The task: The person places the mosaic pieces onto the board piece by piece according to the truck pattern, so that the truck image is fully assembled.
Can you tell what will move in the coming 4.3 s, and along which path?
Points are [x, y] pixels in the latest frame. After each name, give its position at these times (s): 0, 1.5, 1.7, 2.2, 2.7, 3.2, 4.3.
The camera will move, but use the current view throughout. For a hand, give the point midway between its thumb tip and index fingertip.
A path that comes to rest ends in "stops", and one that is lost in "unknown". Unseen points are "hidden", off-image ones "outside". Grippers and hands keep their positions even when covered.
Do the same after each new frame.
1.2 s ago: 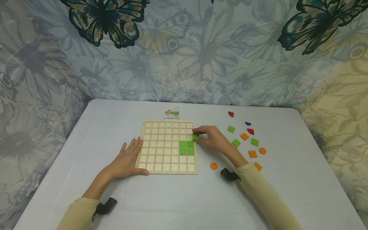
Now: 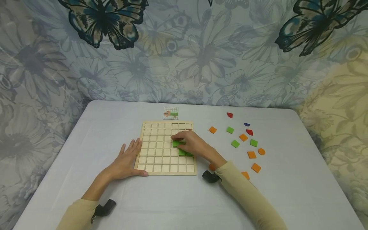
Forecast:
right hand: [178, 144] [193, 137] [202, 135] [216, 136] [228, 131] [235, 130] [231, 130]

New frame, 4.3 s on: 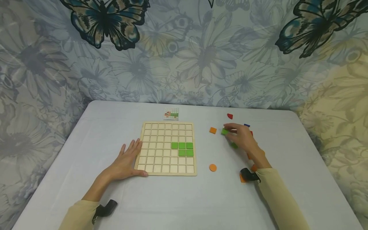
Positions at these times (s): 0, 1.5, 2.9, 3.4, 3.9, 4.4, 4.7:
green square tile: [225, 132] [188, 137] [167, 145] stops
right hand: [231, 131] [192, 136] [171, 146] [175, 144] [192, 141] [209, 141] [217, 141]

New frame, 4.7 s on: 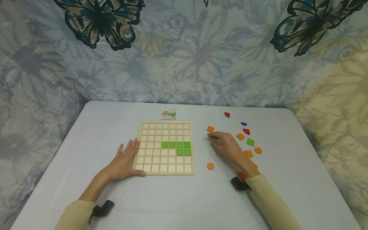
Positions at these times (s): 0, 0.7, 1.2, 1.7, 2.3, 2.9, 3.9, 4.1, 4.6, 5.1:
green square tile: [232, 143] [232, 143] [233, 143] [230, 142] [215, 140] [200, 142] [176, 150] [175, 151] [172, 152] [172, 152]
right hand: [214, 140] [230, 139] [238, 142] [235, 141] [219, 140] [204, 143] [179, 150] [178, 152] [175, 153] [181, 149]

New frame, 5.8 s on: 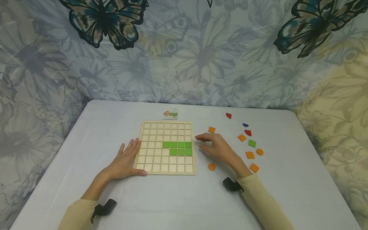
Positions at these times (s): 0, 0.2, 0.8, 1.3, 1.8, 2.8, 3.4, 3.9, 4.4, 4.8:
green square tile: [252, 144] [252, 144] [252, 144] [252, 144] [252, 143] [252, 143] [250, 142] [234, 140] [218, 143] [206, 144]
right hand: [203, 143] [208, 143] [220, 141] [232, 140] [241, 140] [257, 143] [256, 142] [240, 140] [223, 142] [210, 143]

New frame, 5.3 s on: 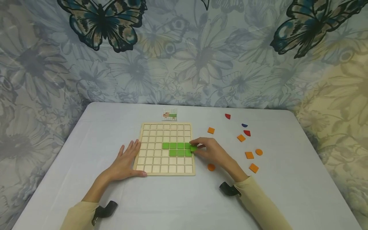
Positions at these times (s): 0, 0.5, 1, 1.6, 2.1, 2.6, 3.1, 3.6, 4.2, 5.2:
green square tile: [194, 148] [189, 151] [185, 151] [175, 147] [167, 151] stops
right hand: [197, 149] [192, 152] [188, 152] [178, 148] [170, 152] [168, 153] [167, 152] [181, 143] [206, 131] [216, 129]

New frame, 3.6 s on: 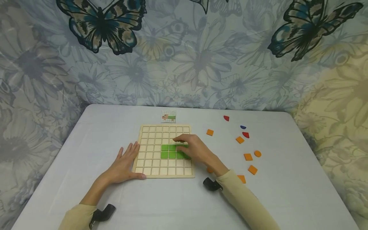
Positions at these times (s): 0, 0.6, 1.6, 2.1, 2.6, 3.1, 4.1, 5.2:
orange square tile: [210, 132] [210, 132] [209, 132] [208, 132] [198, 132] [188, 134] [167, 143] [157, 146]
right hand: [180, 145] [205, 133] [215, 131] [213, 130] [204, 132] [194, 134] [171, 143] [161, 145]

